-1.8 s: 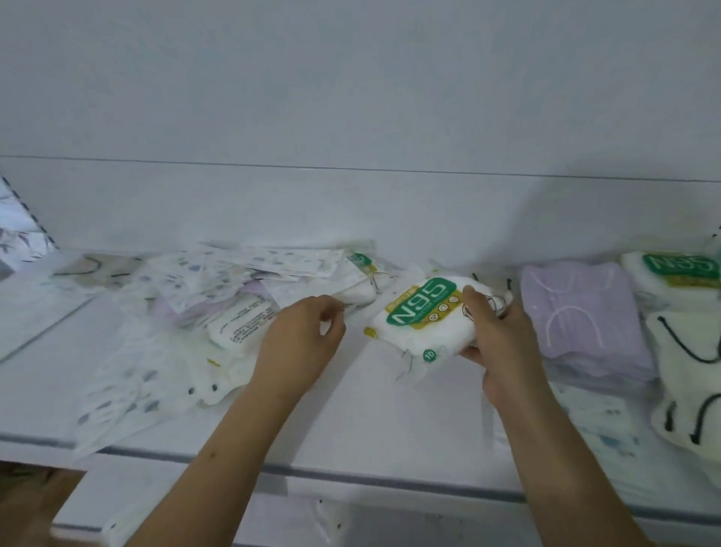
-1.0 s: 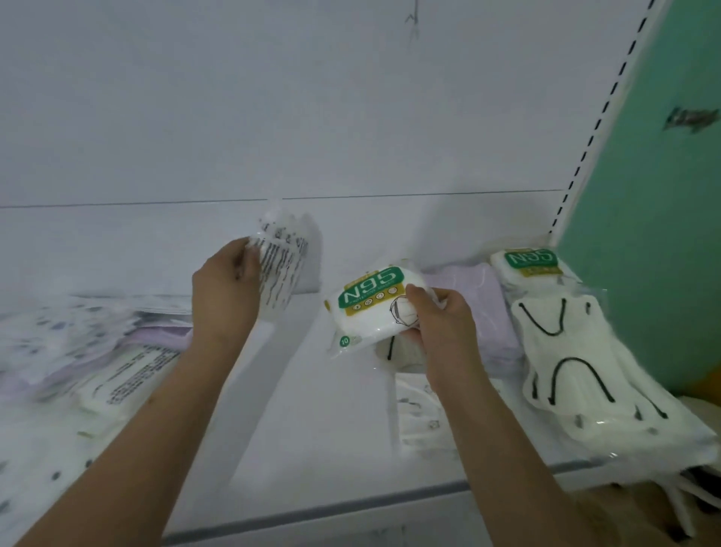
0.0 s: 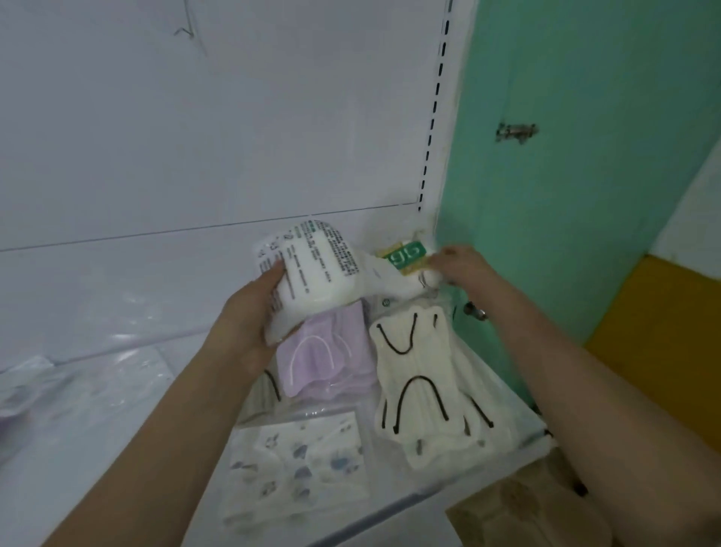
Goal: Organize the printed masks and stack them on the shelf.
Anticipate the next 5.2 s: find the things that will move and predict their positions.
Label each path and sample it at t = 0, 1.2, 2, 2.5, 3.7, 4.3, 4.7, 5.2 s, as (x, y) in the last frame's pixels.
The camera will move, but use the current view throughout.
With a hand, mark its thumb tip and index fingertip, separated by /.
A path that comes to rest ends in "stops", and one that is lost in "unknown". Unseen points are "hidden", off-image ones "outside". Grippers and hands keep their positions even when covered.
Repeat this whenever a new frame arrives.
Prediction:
N95 mask pack: (403, 266) (381, 276) hidden hidden hidden hidden hidden hidden
N95 mask pack: (313, 268) (396, 264) stops
bunch of blue-printed white masks: outside outside outside outside outside outside (141, 414) (331, 427)
left hand: (284, 265)/(298, 266) (263, 315)/(264, 283) outside outside outside outside outside (191, 455)/(194, 408)
right hand: (429, 258)/(434, 257) (382, 221)/(409, 188) (12, 408)/(31, 401) outside outside outside outside/(5, 410) (319, 461)/(369, 431)

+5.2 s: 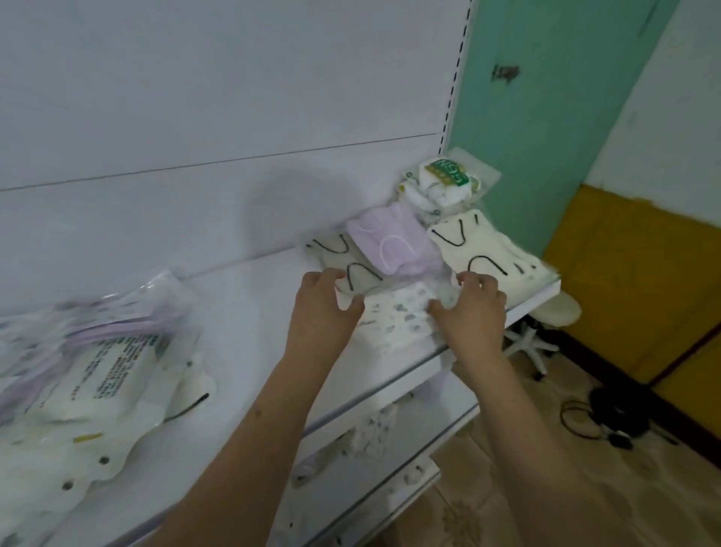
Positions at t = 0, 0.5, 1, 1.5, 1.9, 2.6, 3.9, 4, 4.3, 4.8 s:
bunch of blue-printed white masks: (45, 333) (45, 333) outside outside (51, 298) outside outside outside outside outside
left hand: (363, 297)/(347, 275) (169, 389)/(135, 366) (43, 365)/outside outside (46, 323)/outside outside outside outside outside outside
right hand: (434, 301)/(461, 281) (122, 299)/(135, 256) (56, 350)/(75, 341) (35, 256)/(60, 278) (66, 289)/(54, 276) outside/(33, 294) outside (71, 281)/(67, 274) (162, 298)/(170, 287) (78, 330)/outside

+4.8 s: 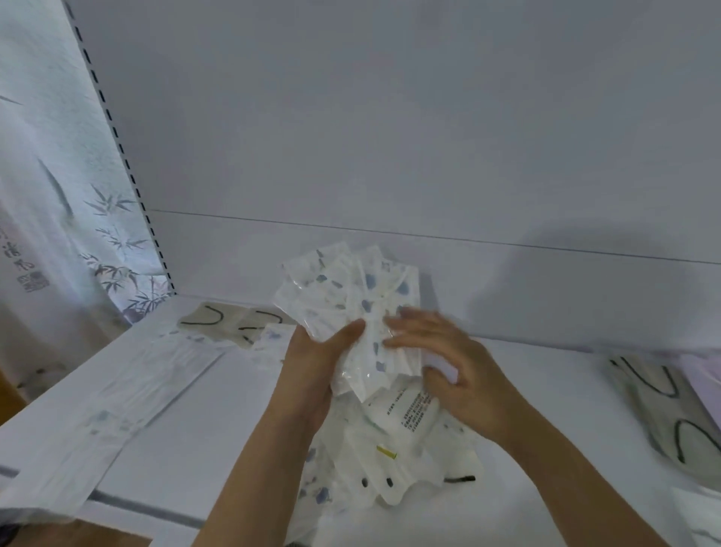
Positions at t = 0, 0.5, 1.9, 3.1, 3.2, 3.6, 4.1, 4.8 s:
bunch of blue-printed white masks: (355, 310) (584, 382) (720, 523) stops
bunch of purple masks: (424, 373) (424, 373) (424, 373) (276, 337) (278, 325) (276, 313) (249, 351) (272, 361)
left hand: (363, 320)/(353, 303) (607, 452)/(586, 404) (482, 483)/(455, 442) (260, 277)/(267, 279) (249, 284)/(256, 284) (237, 298)/(245, 299) (205, 329)/(199, 320) (271, 347)/(277, 338)
right hand: (423, 368)/(388, 333) (623, 402)/(659, 353) (488, 367)/(518, 300) (311, 292)/(323, 308) (314, 281)/(331, 299) (326, 275)/(325, 275) (322, 415)/(321, 341) (310, 371)/(304, 330)

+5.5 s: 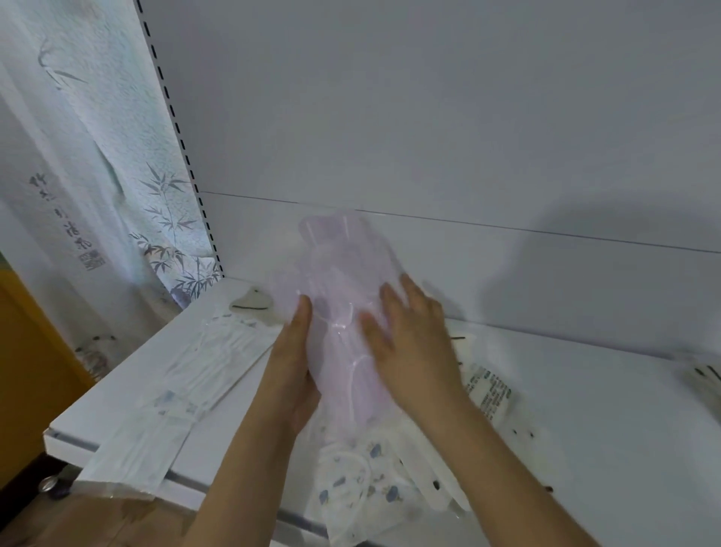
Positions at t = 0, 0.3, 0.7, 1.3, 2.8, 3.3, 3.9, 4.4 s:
N95 mask pack: (482, 395) (482, 395) (482, 395) (482, 395) (440, 338) (664, 343) outside outside
bunch of purple masks: (344, 316) (328, 296) (330, 334) outside outside stops
left hand: (322, 299)/(340, 298) (319, 314)/(319, 293) (347, 367)/(345, 333) outside (444, 325)/(416, 302) (610, 292)/(619, 308) outside outside
right hand: (359, 316)/(378, 282) (353, 297)/(417, 239) (324, 331)/(337, 298) outside (479, 347)/(477, 324) outside/(720, 348) outside outside

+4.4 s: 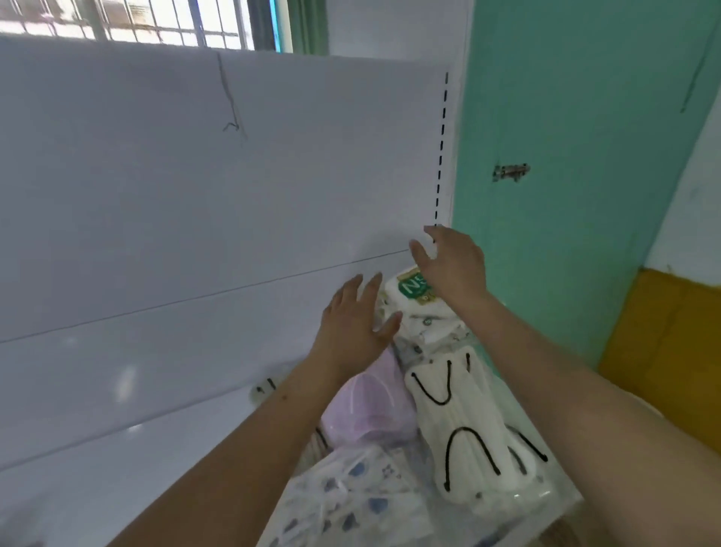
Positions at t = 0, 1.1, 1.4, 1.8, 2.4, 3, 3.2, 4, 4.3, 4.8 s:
bunch of cream masks with black loops: hidden outside (45, 503) outside outside (377, 378) (497, 401) hidden hidden (283, 479)
cream mask with black loops: hidden hidden hidden hidden hidden hidden outside outside outside (97, 478)
left hand: (400, 311)/(377, 271) outside outside outside outside (189, 520)/(211, 457) outside/(339, 485) outside outside outside
right hand: (412, 241)/(427, 228) outside outside outside outside (354, 376)/(358, 357) (476, 394)/(495, 372) outside/(63, 496) outside (123, 448)/(127, 454)

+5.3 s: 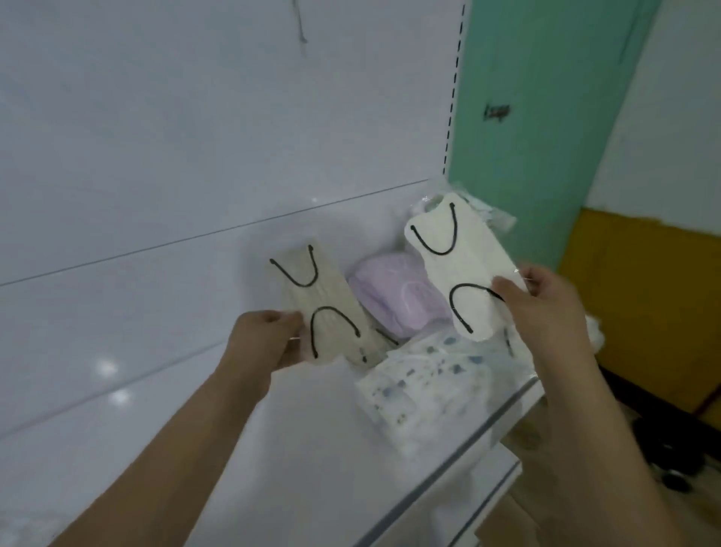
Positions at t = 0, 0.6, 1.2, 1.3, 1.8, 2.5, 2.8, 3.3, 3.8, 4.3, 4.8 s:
beige mask with black loops: (315, 302) (352, 321) (352, 321) (352, 321) (352, 321) (352, 321) (352, 321) (352, 321) hidden hidden hidden
cream mask with black loops: (462, 266) (492, 300) hidden hidden hidden hidden hidden hidden hidden hidden hidden
bunch of blue-printed white masks: hidden hidden outside outside (140, 515) (150, 411) outside outside outside outside outside
left hand: (299, 319)/(305, 327) (341, 315)/(322, 322) outside outside outside outside outside outside outside outside outside
right hand: (493, 275)/(494, 277) (515, 296)/(564, 269) outside/(67, 510) outside/(58, 541) (72, 531)/(67, 467) (132, 443)/(92, 431) outside outside outside/(39, 508) outside outside

